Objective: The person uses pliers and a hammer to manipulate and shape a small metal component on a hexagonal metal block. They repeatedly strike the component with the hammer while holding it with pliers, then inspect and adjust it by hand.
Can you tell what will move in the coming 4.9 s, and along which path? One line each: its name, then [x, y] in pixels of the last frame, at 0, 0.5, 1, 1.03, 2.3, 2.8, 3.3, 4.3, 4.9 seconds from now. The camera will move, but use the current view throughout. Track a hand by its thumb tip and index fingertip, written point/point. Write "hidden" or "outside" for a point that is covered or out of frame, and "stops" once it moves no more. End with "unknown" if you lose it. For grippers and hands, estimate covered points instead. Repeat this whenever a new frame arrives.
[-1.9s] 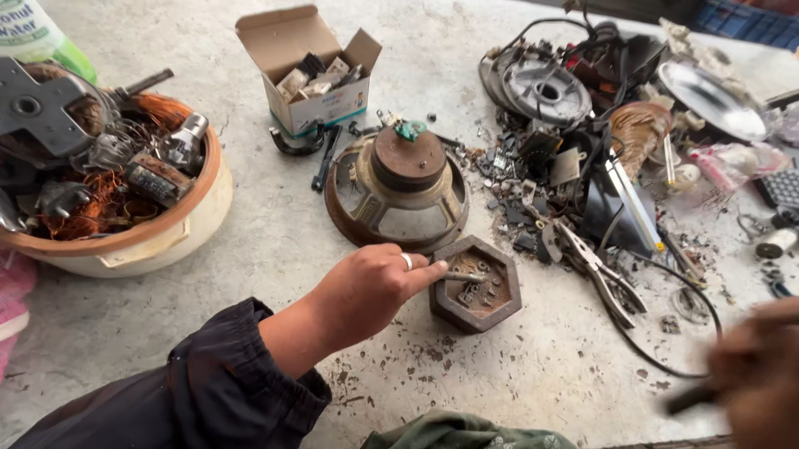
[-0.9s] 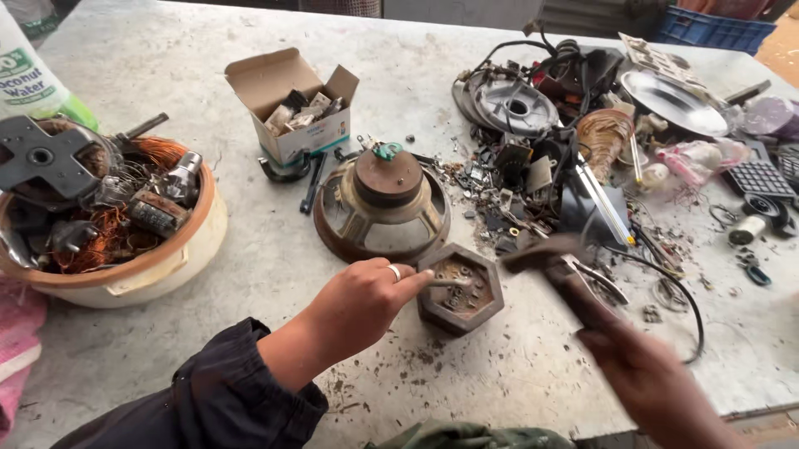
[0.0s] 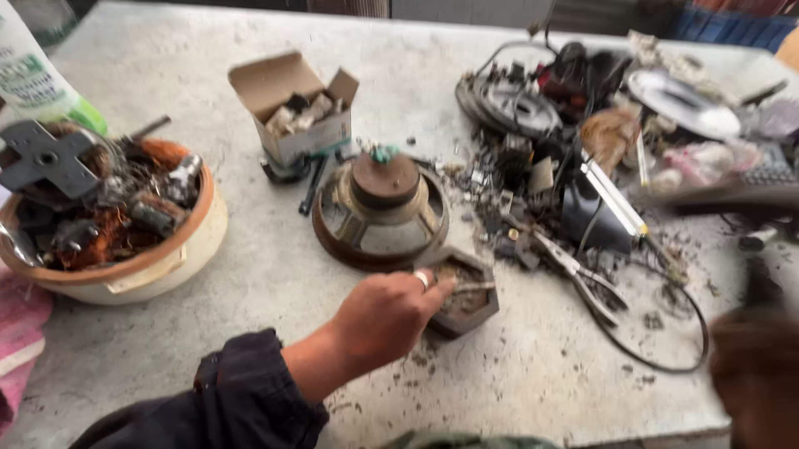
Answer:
small metal tube: [462, 288] [459, 286] [444, 284] [437, 283] [424, 281] [423, 278] [418, 276] [402, 284] [410, 283]
claw hammer: [759, 274] [666, 286] [569, 304] [555, 317] [680, 267] [593, 276] [532, 311] [518, 293] [521, 304]
left hand: [417, 305]/[448, 281] [415, 302]/[440, 281] [404, 303]/[423, 279] [400, 303]/[415, 278] [398, 298]/[414, 278] [397, 293]/[406, 276] [385, 287]/[402, 274] [384, 295]/[392, 278] [370, 299]/[395, 270]
right hand: [610, 357]/[609, 316] [566, 347]/[567, 301] [584, 353]/[578, 325] [571, 355]/[566, 323] [583, 321]/[592, 267] [555, 325]/[556, 279] [545, 334]/[540, 293] [525, 326]/[511, 274] [518, 335]/[510, 284]

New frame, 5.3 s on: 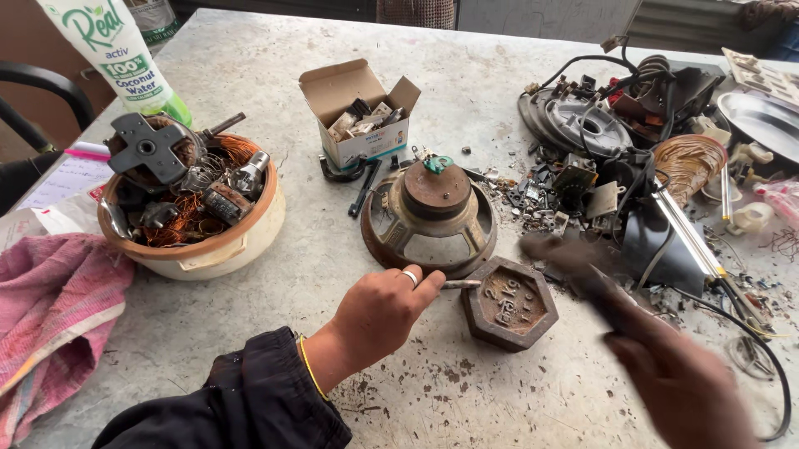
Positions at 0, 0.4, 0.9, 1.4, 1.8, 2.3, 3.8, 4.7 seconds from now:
small metal tube: [449, 284] [457, 285] [458, 283] [457, 278] [457, 280] [457, 283] [452, 280] [438, 307]
claw hammer: [612, 306] [724, 275] [770, 327] [560, 319] [591, 321] [626, 312] [579, 316] [544, 314]
left hand: [413, 299]/[436, 273] [421, 300]/[439, 275] [423, 296]/[439, 274] [424, 294]/[440, 272] [427, 293]/[445, 266] [419, 295]/[443, 271] [418, 293]/[441, 269] [436, 318]/[444, 298]
right hand: [615, 346]/[622, 292] [636, 336]/[637, 287] [604, 352]/[600, 314] [562, 345]/[556, 320] [601, 356]/[608, 340] [632, 362]/[631, 309] [579, 358]/[578, 332] [541, 334]/[529, 292]

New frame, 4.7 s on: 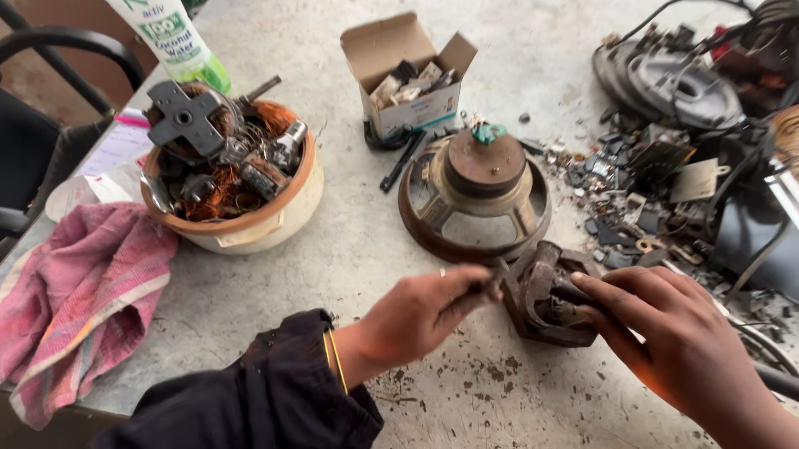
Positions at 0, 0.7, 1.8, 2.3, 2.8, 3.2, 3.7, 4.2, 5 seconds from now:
small metal tube: [481, 289] [442, 266] [481, 257] [474, 237] [470, 233] [499, 236] [486, 248] [501, 270] [515, 305]
claw hammer: [599, 303] [668, 278] [642, 301] [638, 302] [639, 303] [641, 305] stops
left hand: [477, 300]/[488, 280] [421, 248]/[442, 251] [493, 277]/[500, 266] [495, 265]/[506, 255] [506, 275]/[513, 263] [520, 274]/[522, 262] [480, 241]/[495, 253] [500, 272]/[503, 264] [530, 326]/[536, 295]
right hand: [594, 324]/[583, 277] [634, 282]/[639, 254] [594, 294]/[588, 262] [593, 292]/[585, 264] [594, 288]/[589, 259] [598, 288]/[592, 259] [572, 318]/[563, 287] [567, 329]/[575, 297] [606, 310]/[605, 292]

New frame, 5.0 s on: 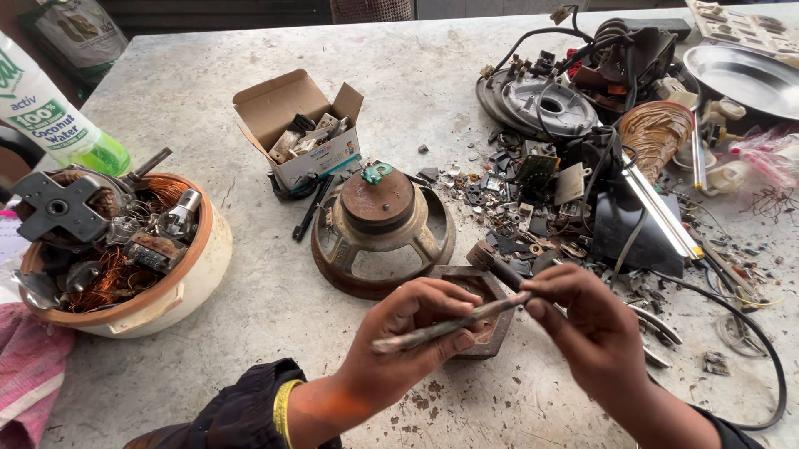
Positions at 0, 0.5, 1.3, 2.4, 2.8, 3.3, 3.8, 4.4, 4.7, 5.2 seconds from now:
small metal tube: [452, 324] [469, 321] [451, 312] [481, 331] [479, 325] [481, 326] [474, 325] [449, 308] [451, 301] [447, 281]
needle-nose pliers: [643, 322] [643, 322] [643, 322] [643, 322] [643, 322] [643, 322] [643, 322] [604, 301] [602, 295] [612, 247]
left hand: [465, 342]/[465, 311] [446, 345]/[463, 313] [440, 313]/[455, 301] [456, 337]/[473, 315] [448, 330]/[467, 310] [447, 330]/[467, 309] [445, 330]/[460, 309] [423, 311]/[435, 293] [431, 299]/[439, 285] [432, 290]/[439, 271]
right hand: [536, 311]/[531, 294] [511, 323]/[511, 294] [523, 326]/[525, 292] [526, 348]/[537, 338] [531, 348]/[534, 329] [535, 343]/[541, 326] [528, 337]/[535, 322] [599, 294]/[599, 277] [635, 308]/[622, 287] [632, 271]/[627, 246]

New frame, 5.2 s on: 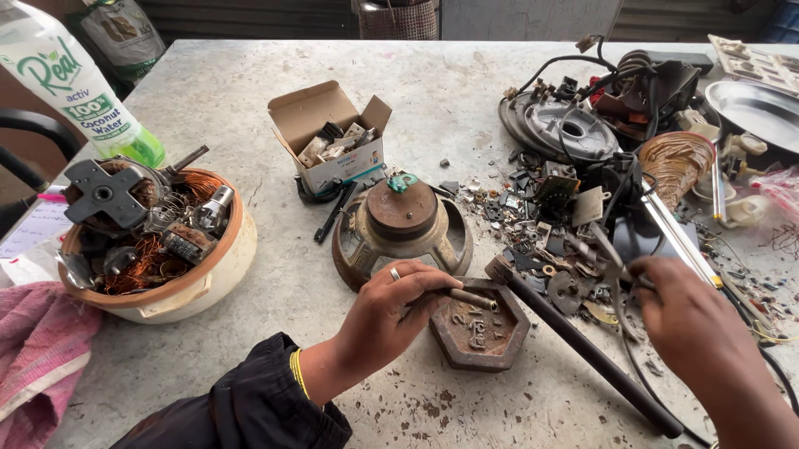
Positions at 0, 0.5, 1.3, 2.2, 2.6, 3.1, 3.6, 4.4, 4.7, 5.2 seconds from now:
needle-nose pliers: [627, 272] [686, 233] [545, 365] [521, 378] [523, 378] [522, 380] [522, 388] [525, 379] [526, 366] [516, 372]
left hand: [444, 302]/[452, 283] [441, 287]/[454, 271] [419, 270]/[442, 266] [424, 273]/[447, 272] [422, 272]/[444, 272] [422, 273]/[443, 274] [421, 273]/[444, 278] [419, 272]/[448, 272] [417, 273]/[444, 267] [407, 272]/[438, 270]
right hand: [646, 299]/[640, 274] [683, 259]/[693, 244] [558, 388]/[517, 375] [538, 397]/[509, 403] [539, 397]/[511, 380] [538, 392]/[514, 384] [544, 404]/[522, 385] [546, 395]/[516, 379] [540, 386]/[512, 383] [528, 387]/[511, 400]

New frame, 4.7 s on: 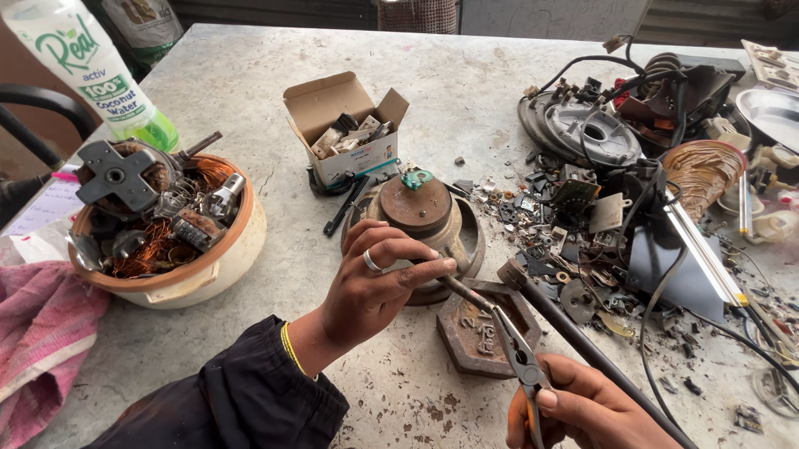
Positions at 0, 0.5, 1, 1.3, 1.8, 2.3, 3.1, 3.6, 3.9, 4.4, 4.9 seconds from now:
small metal tube: [459, 289] [453, 293] [444, 304] [435, 289] [458, 314] [496, 345] [479, 341] [484, 345] [493, 346] [494, 345] [497, 353]
needle-nose pliers: [531, 372] [520, 378] [512, 388] [510, 368] [527, 339] [516, 330] stops
left hand: [425, 271]/[453, 267] [415, 270]/[447, 270] [415, 275]/[446, 280] [390, 273]/[420, 260] [408, 323]/[435, 299] [452, 350]/[486, 328] [444, 352]/[472, 326] [449, 352]/[480, 328] [448, 353]/[487, 329] stops
right hand: [544, 393]/[516, 388] [532, 393]/[514, 405] [522, 402]/[511, 421] [516, 386]/[515, 396] [515, 352]/[534, 322] [544, 373]/[558, 347] [534, 364]/[543, 346] [548, 363]/[557, 342] [552, 365]/[558, 345] [547, 367]/[552, 351] [552, 379]/[548, 361]

